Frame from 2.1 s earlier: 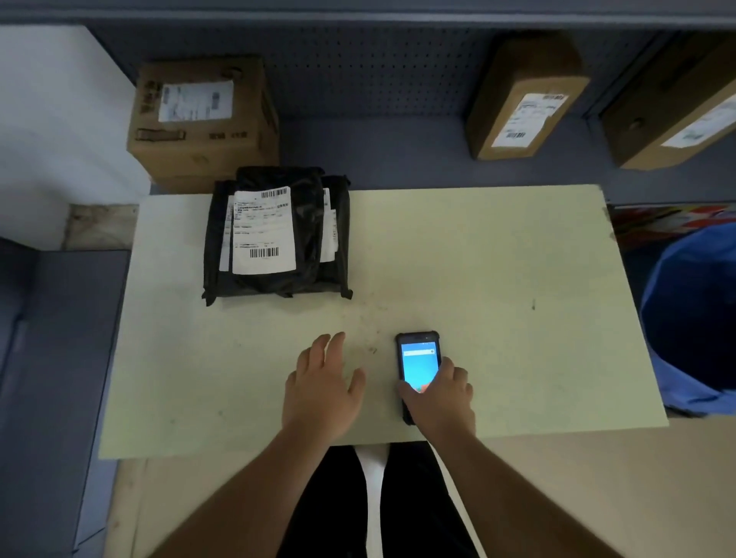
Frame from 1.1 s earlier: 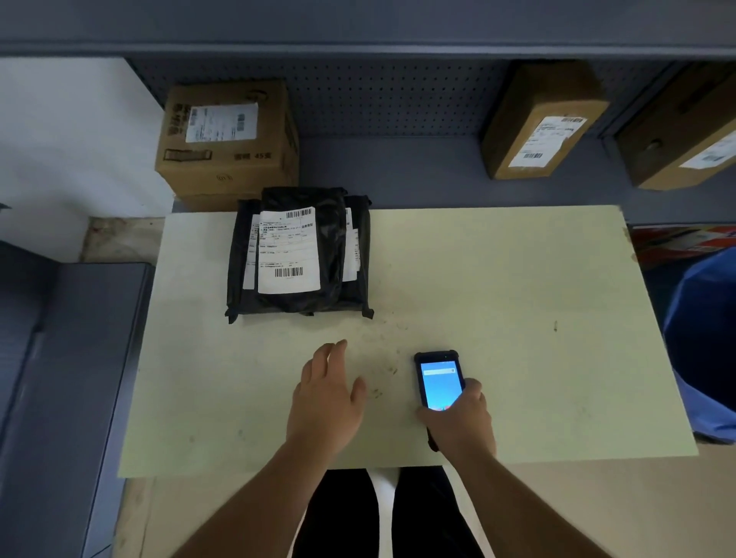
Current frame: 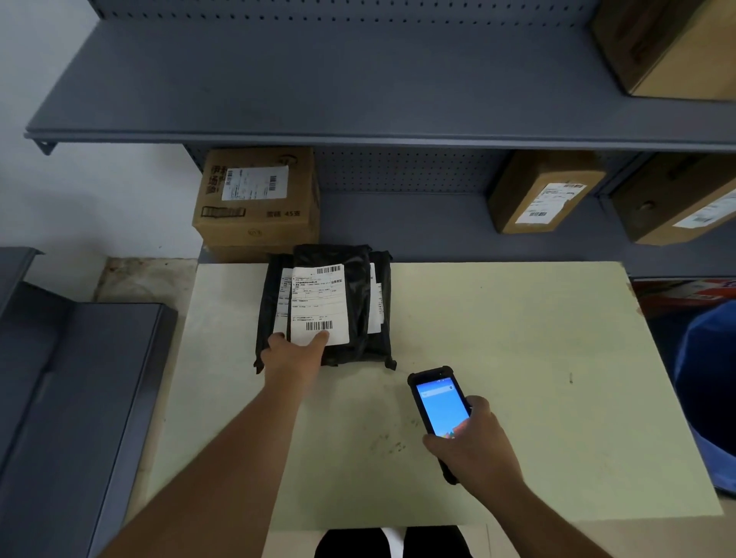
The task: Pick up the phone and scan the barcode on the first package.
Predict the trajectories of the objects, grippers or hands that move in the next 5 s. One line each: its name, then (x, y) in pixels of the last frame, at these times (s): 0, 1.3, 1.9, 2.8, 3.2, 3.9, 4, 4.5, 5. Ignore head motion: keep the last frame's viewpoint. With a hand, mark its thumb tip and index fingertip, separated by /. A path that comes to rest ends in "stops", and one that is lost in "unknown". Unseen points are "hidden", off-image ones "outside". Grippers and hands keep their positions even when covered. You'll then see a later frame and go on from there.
black handheld scanner phone: (445, 419) (467, 418) (472, 401) (491, 424) (493, 425) (543, 409) (560, 405) (623, 397) (642, 384)
black mailer bag with white label: (328, 303) (343, 295) (359, 300) (395, 299) (396, 302) (436, 318) (451, 322) (505, 325) (538, 313)
left hand: (324, 331)/(282, 336) (362, 335)/(306, 327) (362, 343)/(353, 330) (387, 360)/(374, 338) (390, 364)/(374, 342) (449, 362)/(427, 346) (464, 364)/(444, 350) (517, 365)/(501, 356) (530, 344)/(520, 334)
right hand: (432, 443)/(457, 408) (450, 444)/(472, 406) (464, 428)/(479, 393) (466, 440)/(498, 437) (467, 435)/(491, 436) (526, 422)/(539, 420) (542, 418)/(549, 410) (604, 410)/(606, 403) (627, 393)/(626, 394)

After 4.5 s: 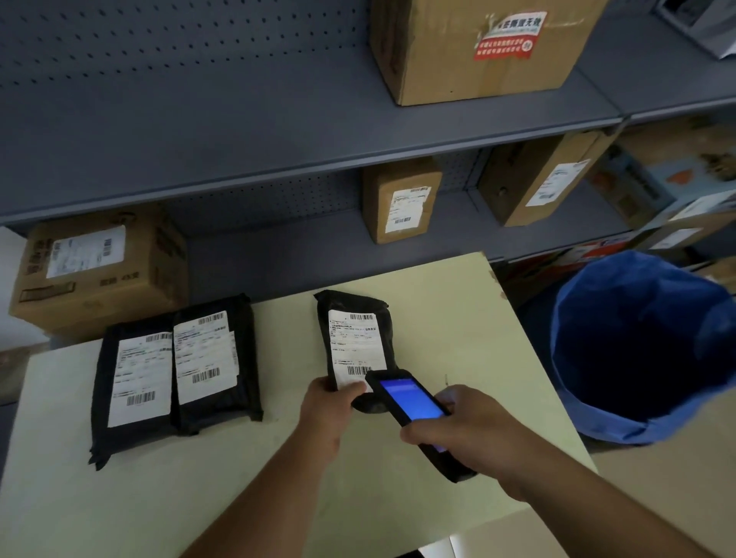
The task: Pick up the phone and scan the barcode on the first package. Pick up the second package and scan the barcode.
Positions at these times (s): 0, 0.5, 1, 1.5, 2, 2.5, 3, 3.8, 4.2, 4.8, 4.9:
black handheld scanner phone: (419, 414) (441, 394) (449, 382) (403, 390) (288, 427) (207, 452) (197, 447) (209, 452) (217, 450) (214, 460) (212, 462)
black mailer bag with white label: (358, 347) (390, 326) (408, 315) (415, 317) stops
black mailer bag with white label: (137, 384) (137, 384) (137, 384) (137, 384) (137, 384) (137, 384) (144, 379) (147, 376) (145, 380) (104, 369) (107, 362)
left hand: (366, 388)/(362, 380) (386, 361)/(376, 352) (409, 347)/(401, 352) (352, 356)/(332, 335) (242, 373)/(219, 355) (132, 420)/(91, 418) (166, 410)/(122, 420) (178, 410)/(117, 414) (144, 421)/(128, 428) (101, 429)/(97, 418) (106, 425)/(94, 414)
right hand: (404, 432)/(421, 418) (430, 405)/(444, 402) (439, 391)/(452, 386) (389, 405)/(407, 392) (266, 451)/(297, 426) (179, 481)/(220, 450) (170, 469)/(209, 443) (183, 472)/(221, 448) (190, 475)/(229, 447) (186, 492)/(229, 460) (183, 495)/(229, 459)

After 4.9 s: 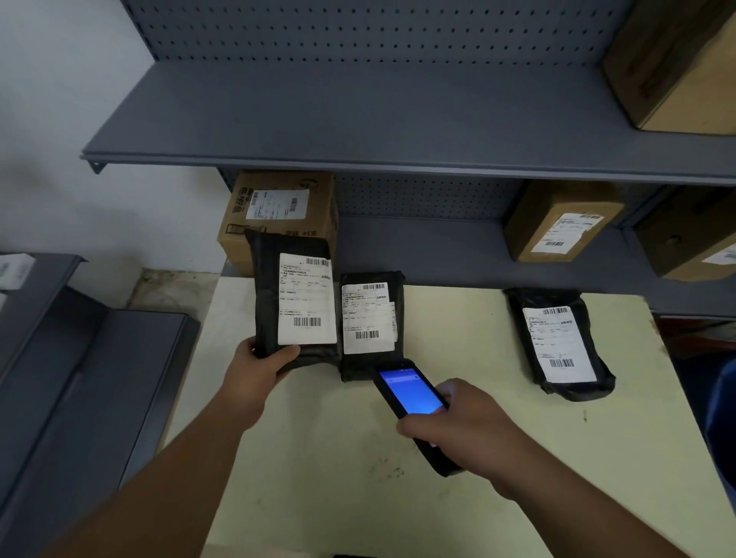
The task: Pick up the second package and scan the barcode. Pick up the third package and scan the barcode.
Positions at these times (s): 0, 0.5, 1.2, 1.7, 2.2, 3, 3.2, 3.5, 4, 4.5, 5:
black handheld scanner phone: (419, 410) (423, 405) (429, 407) (458, 404) (527, 403) (604, 419) (620, 422) (626, 421) (552, 407) (472, 403) (464, 403)
black mailer bag with white label: (298, 299) (351, 296) (366, 303) (395, 305) (449, 317) (496, 330) (506, 329) (512, 328) stops
left hand: (296, 350)/(279, 338) (351, 364)/(322, 339) (363, 367)/(334, 339) (395, 363)/(366, 343) (453, 361)/(429, 354) (501, 370)/(480, 360) (510, 369)/(496, 359) (512, 367)/(495, 353) (456, 352)/(437, 328) (365, 353)/(332, 338) (391, 346)/(354, 350)
right hand: (402, 428)/(424, 413) (401, 419)/(428, 408) (408, 426)/(432, 412) (442, 419)/(462, 407) (513, 415)/(528, 408) (596, 425)/(606, 425) (612, 429)/(619, 429) (617, 426)/(627, 427) (541, 417)/(554, 415) (459, 415)/(477, 410) (449, 414)/(471, 411)

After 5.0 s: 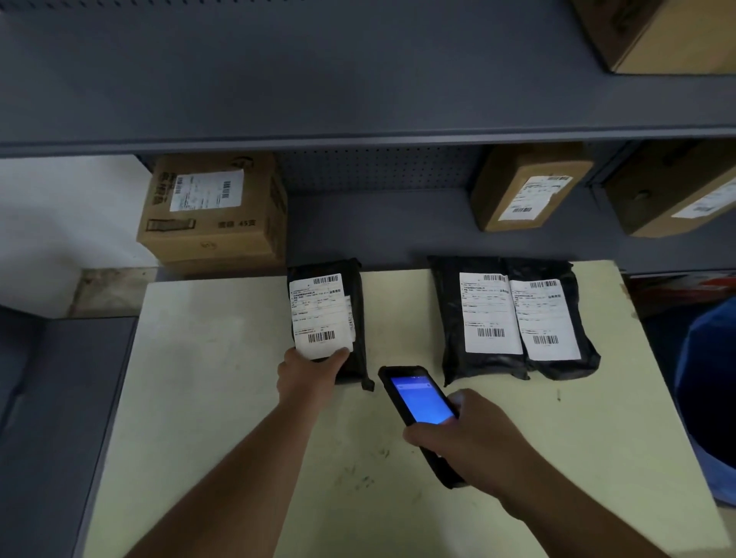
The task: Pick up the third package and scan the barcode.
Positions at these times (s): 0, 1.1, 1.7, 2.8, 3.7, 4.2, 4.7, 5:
black handheld scanner phone: (427, 416) (446, 415) (432, 440) (403, 457) (497, 445) (577, 446) (634, 450) (647, 453)
black mailer bag with white label: (325, 320) (346, 321) (347, 326) (344, 332) (417, 306) (487, 303) (539, 305) (538, 306)
left hand: (349, 348)/(310, 353) (358, 360)/(318, 346) (349, 391)/(322, 357) (338, 408)/(315, 363) (422, 359)/(412, 344) (495, 356)/(487, 344) (551, 348)/(540, 336) (555, 348)/(533, 338)
right hand: (408, 435)/(435, 423) (430, 434)/(453, 422) (414, 460)/(441, 442) (381, 487)/(411, 454) (487, 469)/(501, 448) (568, 462)/(579, 447) (626, 461)/(641, 457) (639, 468)/(648, 460)

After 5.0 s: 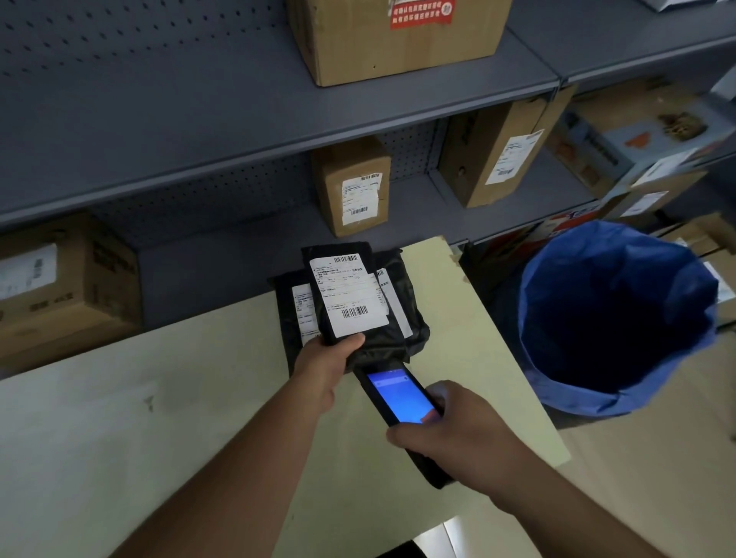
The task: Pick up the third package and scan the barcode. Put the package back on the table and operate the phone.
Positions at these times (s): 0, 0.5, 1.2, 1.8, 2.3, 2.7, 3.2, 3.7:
black handheld scanner phone: (407, 413) (383, 420) (258, 456) (234, 491) (260, 515) (272, 522) (274, 519) (267, 521)
left hand: (367, 336)/(356, 331) (328, 338)/(323, 341) (213, 393)/(202, 389) (186, 455)/(179, 445) (204, 497)/(196, 480) (209, 511)/(201, 490) (203, 525)/(193, 504) (199, 530)/(191, 505)
right hand: (391, 431)/(417, 417) (369, 439)/(398, 417) (237, 486)/(277, 448) (208, 522)/(251, 483) (237, 540)/(278, 503) (249, 551)/(292, 502) (248, 542)/(297, 495) (238, 531)/(290, 474)

